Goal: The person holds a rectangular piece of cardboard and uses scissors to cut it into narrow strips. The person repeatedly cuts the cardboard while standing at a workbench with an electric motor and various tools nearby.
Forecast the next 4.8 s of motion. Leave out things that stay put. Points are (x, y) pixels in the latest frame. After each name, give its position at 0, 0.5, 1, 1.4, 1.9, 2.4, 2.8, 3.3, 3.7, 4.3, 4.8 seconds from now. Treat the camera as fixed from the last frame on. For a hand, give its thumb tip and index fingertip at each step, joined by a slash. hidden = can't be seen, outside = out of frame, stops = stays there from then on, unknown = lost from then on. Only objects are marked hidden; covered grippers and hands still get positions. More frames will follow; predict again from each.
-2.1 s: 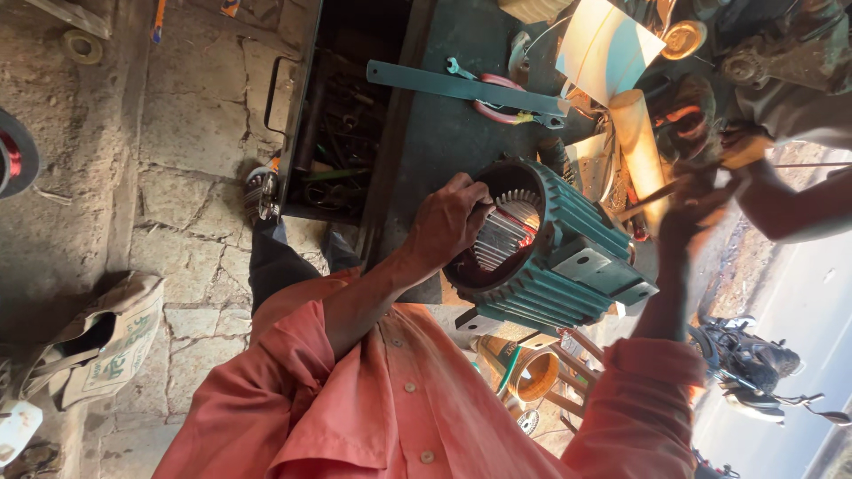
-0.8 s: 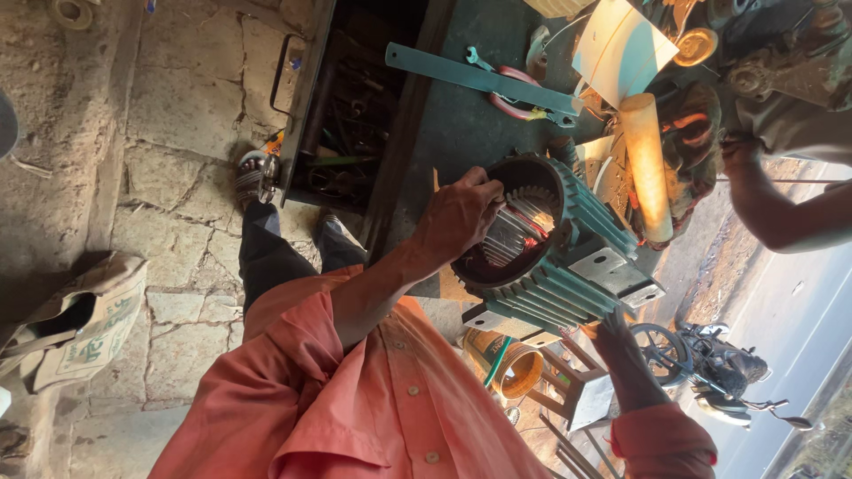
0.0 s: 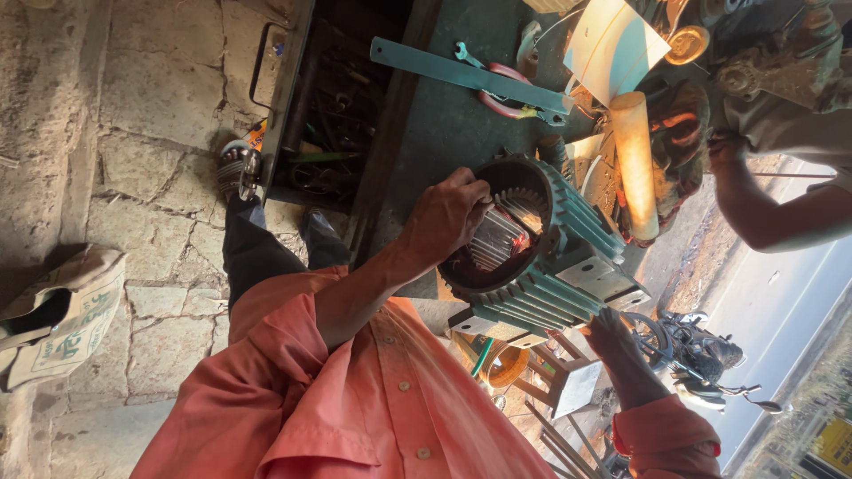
right hand: (573, 315)/(570, 296) (589, 324)/(583, 306) (572, 315)/(578, 308) (573, 315)/(577, 301) (582, 329)/(587, 310) (572, 309)/(567, 286) (576, 310)/(570, 285) (579, 314)/(572, 289) (581, 318)/(572, 292) (570, 310)/(560, 283) (571, 315)/(561, 289)

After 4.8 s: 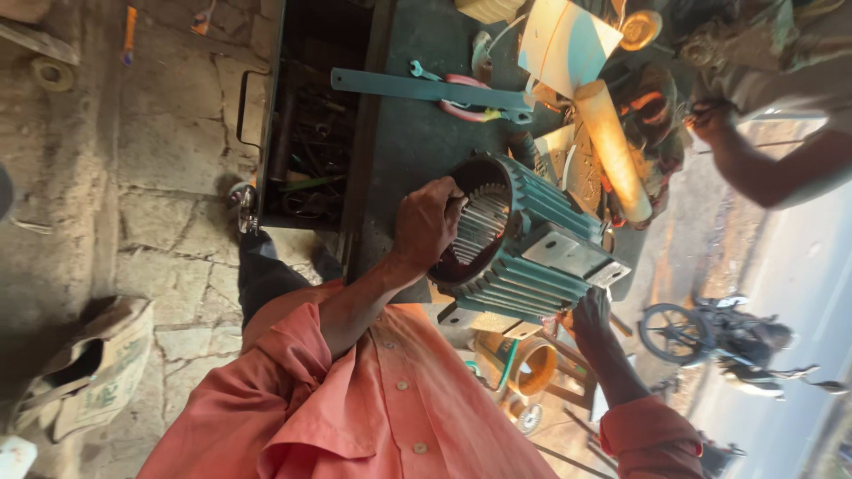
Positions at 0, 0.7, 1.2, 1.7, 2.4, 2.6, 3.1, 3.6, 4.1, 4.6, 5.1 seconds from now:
teal finned electric motor housing: (524, 243) (437, 237) (448, 236) (435, 231) (442, 219) (453, 227) (476, 236) (496, 244) stops
white cardboard sheet with blue print: (566, 45) (566, 45) (566, 45) (566, 45) (566, 45) (566, 45) (566, 45) (566, 45) (589, 17) (653, 42) (609, 89)
left hand: (465, 196)/(457, 193) (418, 202)/(409, 201) (411, 202)/(401, 207) (390, 193)/(382, 202) (410, 179)/(404, 195) (422, 176)/(418, 193) (425, 150)/(440, 175) (439, 151)/(431, 133) (497, 139)/(493, 118) (523, 93)/(520, 73) (587, 100)/(562, 91)
right hand: (569, 299)/(554, 275) (613, 222)/(632, 198) (475, 237)/(484, 221) (477, 226)/(480, 222) (478, 209)/(472, 192) (491, 205)/(481, 195) (530, 194)/(500, 188) (549, 222)/(544, 214) (554, 53)/(558, 26) (645, 71)/(636, 77) (606, 166)/(596, 151)

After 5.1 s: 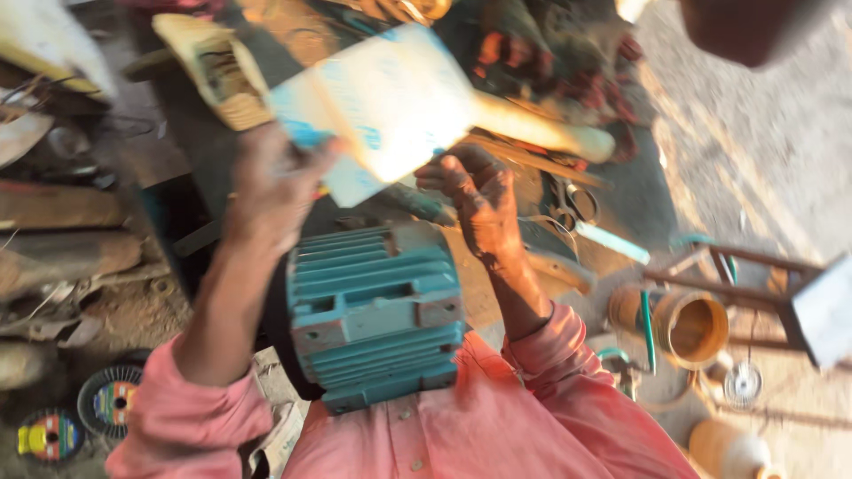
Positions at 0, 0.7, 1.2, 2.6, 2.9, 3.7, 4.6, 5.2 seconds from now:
white cardboard sheet with blue print: (373, 113) (291, 149) (288, 207) (440, 180) (537, 174) (552, 178) (472, 192) (534, 245)
large black scissors: (566, 200) (558, 190) (566, 225) (538, 327) (507, 337) (512, 327) (549, 238) (538, 234)
left hand: (343, 147)/(339, 144) (260, 220)/(240, 193) (262, 277)/(178, 243) (367, 257)/(354, 224) (449, 237)/(444, 184) (469, 236)/(473, 176) (422, 249)/(423, 185) (485, 323)/(492, 272)
right hand: (460, 166)/(448, 154) (570, 212)/(571, 184) (562, 256)/(570, 204) (532, 373)/(513, 297) (506, 391)/(484, 304) (491, 360)/(485, 285) (542, 223)/(548, 186) (574, 252)/(581, 186)

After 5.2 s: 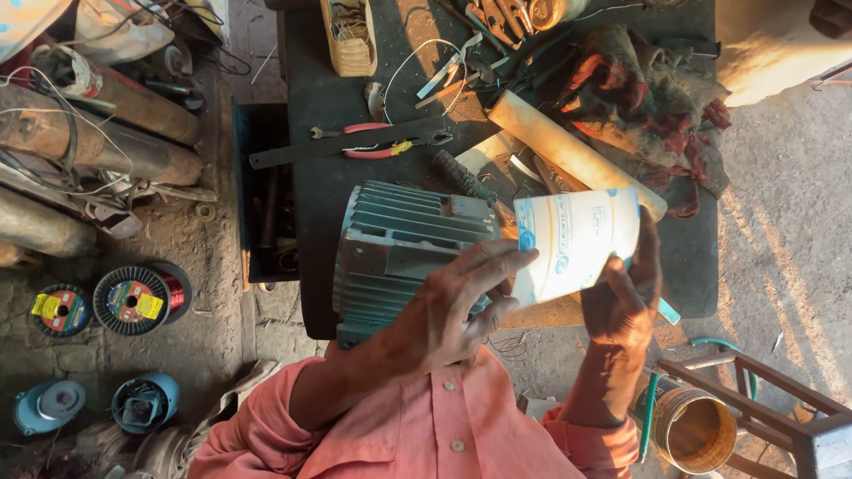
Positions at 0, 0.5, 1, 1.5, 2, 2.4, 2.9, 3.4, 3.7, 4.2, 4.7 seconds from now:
white cardboard sheet with blue print: (575, 245) (633, 222) (583, 209) (583, 217) (518, 290) (471, 350) (364, 345) (321, 359) (328, 358) (290, 359) (306, 332)
large black scissors: (583, 234) (575, 217) (575, 217) (575, 217) (575, 217) (575, 217) hidden hidden hidden hidden hidden
small narrow white strip: (437, 77) (437, 77) (437, 77) (451, 95) (435, 250) (341, 319) (254, 383) (210, 377) (229, 381) (200, 348) (210, 355)
left hand: (506, 301)/(531, 251) (427, 223)/(429, 197) (430, 99)/(428, 72) (437, 105)/(425, 97) (421, 285)/(413, 274) (413, 370)/(407, 356) (308, 385)/(302, 373) (261, 387)/(261, 372) (269, 396)/(269, 380) (240, 366)/(240, 352) (240, 364)/(239, 352)
right hand: (610, 268)/(634, 212) (658, 261)/(674, 230) (625, 246)/(640, 220) (622, 253)/(637, 223) (581, 314)/(594, 278) (533, 354)/(534, 319) (414, 341)/(420, 297) (365, 358)/(381, 318) (373, 362)/(384, 326) (337, 358)/(368, 338) (324, 354)/(349, 325)

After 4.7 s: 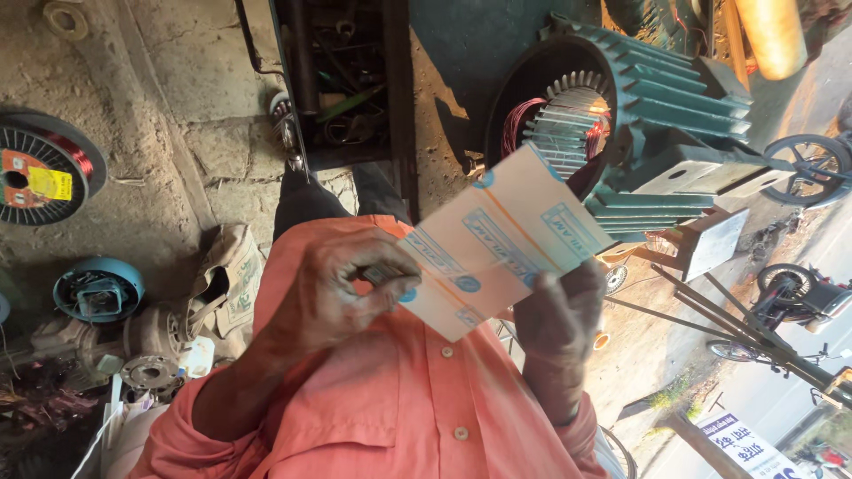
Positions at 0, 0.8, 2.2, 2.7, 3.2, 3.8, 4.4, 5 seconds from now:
white cardboard sheet with blue print: (498, 242) (494, 260) (489, 242) (448, 164) (395, 190) (391, 185) (402, 82) (479, 106)
left hand: (407, 285)/(407, 273) (413, 298)/(413, 282) (413, 262)/(412, 252) (385, 171)/(388, 164) (360, 158)/(375, 144) (347, 161)/(368, 143) (310, 147)/(319, 117) (389, 207)/(385, 173)
right hand: (542, 269)/(545, 228) (474, 301)/(482, 285) (451, 289)/(465, 272) (420, 218)/(444, 207) (738, 262)/(710, 264) (689, 223)/(676, 240) (485, 242)/(472, 210) (494, 201)/(488, 177)

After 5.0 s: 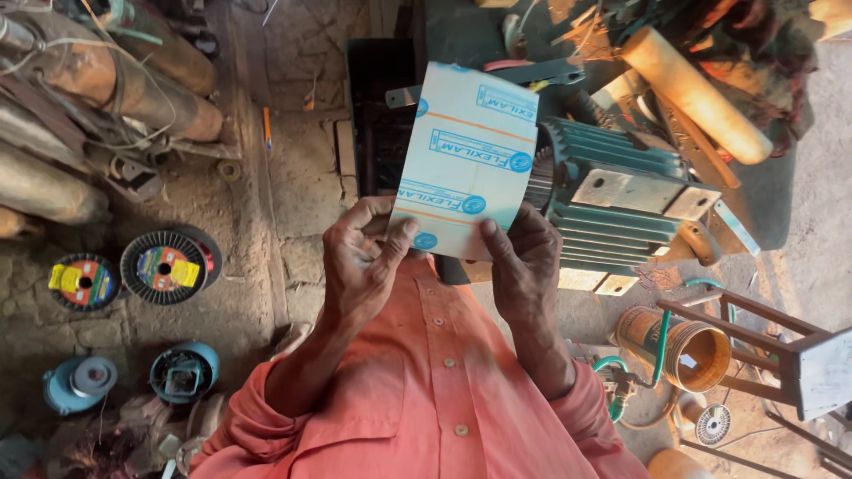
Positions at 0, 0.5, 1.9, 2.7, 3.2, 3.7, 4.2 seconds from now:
white cardboard sheet with blue print: (469, 160) (528, 157) (626, 201) (619, 204) (619, 200) (625, 201) (615, 199)
left hand: (411, 221)/(412, 206) (456, 220)/(453, 201) (560, 260)/(550, 238) (558, 255)/(545, 238) (557, 256)/(545, 237) (558, 255)/(549, 236) (552, 257)/(542, 237)
right hand: (486, 223)/(483, 210) (516, 233)/(525, 213) (600, 268)/(612, 246) (598, 271)/(609, 250) (597, 270)/(609, 247) (598, 269)/(616, 242) (598, 266)/(609, 242)

